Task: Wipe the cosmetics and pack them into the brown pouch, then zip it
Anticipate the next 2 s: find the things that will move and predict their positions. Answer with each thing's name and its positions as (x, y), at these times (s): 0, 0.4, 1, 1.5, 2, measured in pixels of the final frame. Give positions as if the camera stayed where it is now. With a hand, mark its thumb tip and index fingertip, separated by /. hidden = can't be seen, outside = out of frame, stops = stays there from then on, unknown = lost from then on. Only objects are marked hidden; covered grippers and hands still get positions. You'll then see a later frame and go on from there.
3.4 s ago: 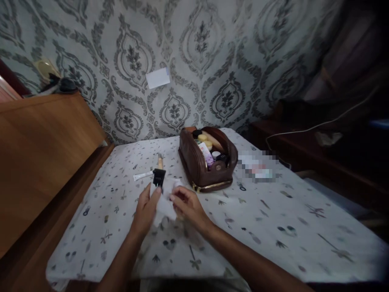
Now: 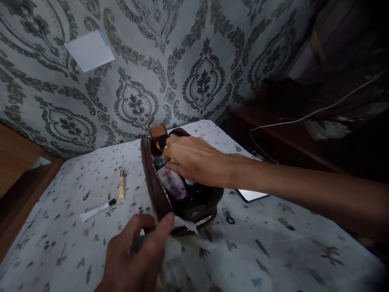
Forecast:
white wipe: (172, 239) (188, 216) (174, 194) (143, 200) (110, 272)
white and purple tube: (173, 182) (174, 177) (184, 188) stops
left hand: (155, 234)/(171, 213) (168, 201)/(181, 184) (166, 173)/(174, 169) (139, 175)/(142, 162) (116, 234)/(121, 223)
right hand: (172, 161)/(169, 163) (176, 162)/(173, 164) (188, 162)/(187, 164) (185, 164)/(186, 160) (186, 159)/(192, 159)

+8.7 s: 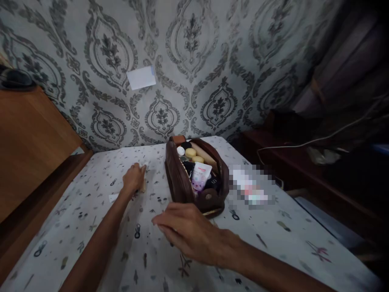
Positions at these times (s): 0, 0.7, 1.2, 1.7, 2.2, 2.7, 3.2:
white wipe: (136, 204) (130, 209) (120, 240) (117, 232) (134, 244) (117, 246) (171, 243)
slim beige tube with silver cap: (143, 180) (137, 221) (132, 235) (119, 226) (132, 211) (114, 272) hidden
left hand: (145, 168)/(141, 170) (135, 203)/(131, 204) (119, 213)/(135, 216) (112, 209)/(125, 209) (139, 229)/(141, 216) (131, 229)/(132, 219) (182, 262)/(180, 235)
right hand: (160, 226)/(152, 228) (134, 226)/(131, 219) (132, 236)/(133, 226) (120, 251)/(125, 238) (144, 242)/(140, 225) (132, 247)/(132, 230) (185, 248)/(183, 243)

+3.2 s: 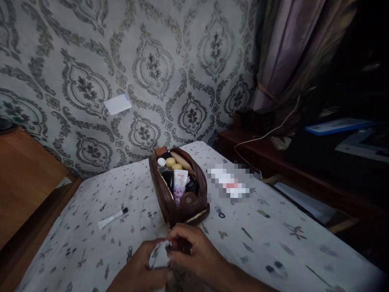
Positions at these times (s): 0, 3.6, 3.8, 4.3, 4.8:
white wipe: (159, 255) (158, 268) (130, 251) (116, 217) (114, 244)
slim white tube with black cap: (113, 218) (113, 218) (113, 218) (120, 215) (125, 220)
left hand: (169, 273)/(169, 246) (160, 259)/(162, 252) (139, 239)/(142, 238) (114, 219)/(116, 210) (122, 224)/(127, 225)
right hand: (168, 255)/(166, 251) (185, 180)/(185, 185) (185, 191)/(184, 198) (158, 257)/(160, 270) (146, 248)/(142, 241)

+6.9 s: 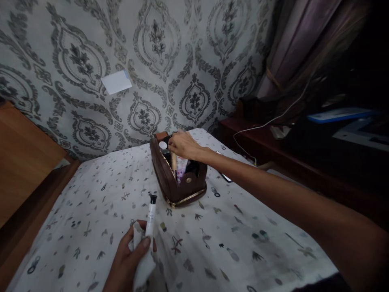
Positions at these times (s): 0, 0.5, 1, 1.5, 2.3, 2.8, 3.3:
white wipe: (143, 258) (144, 261) (149, 259) (167, 257) (148, 220) (149, 228) (147, 229)
slim white tube with black cap: (150, 221) (151, 220) (156, 215) (179, 210) (186, 183) (174, 147) (175, 150)
left hand: (152, 231)/(149, 228) (151, 233)/(149, 228) (157, 225)/(152, 220) (169, 231)/(170, 233) (145, 193)/(150, 191) (153, 205)/(158, 210) (150, 207)/(155, 212)
right hand: (170, 146)/(171, 149) (170, 147)/(170, 149) (171, 168)/(171, 177) (176, 207)/(176, 216) (185, 189)/(180, 181) (174, 152)/(172, 144) (172, 152)/(170, 147)

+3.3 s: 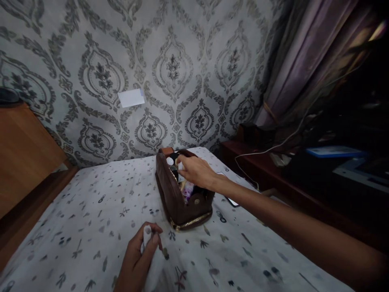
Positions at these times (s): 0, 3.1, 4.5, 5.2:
brown leather pouch: (184, 191) (185, 194) (188, 188) (192, 194)
white wipe: (152, 255) (107, 210) stops
left hand: (157, 229)/(160, 235) (163, 143)/(164, 144) (172, 145)/(170, 143) (178, 168)/(181, 157)

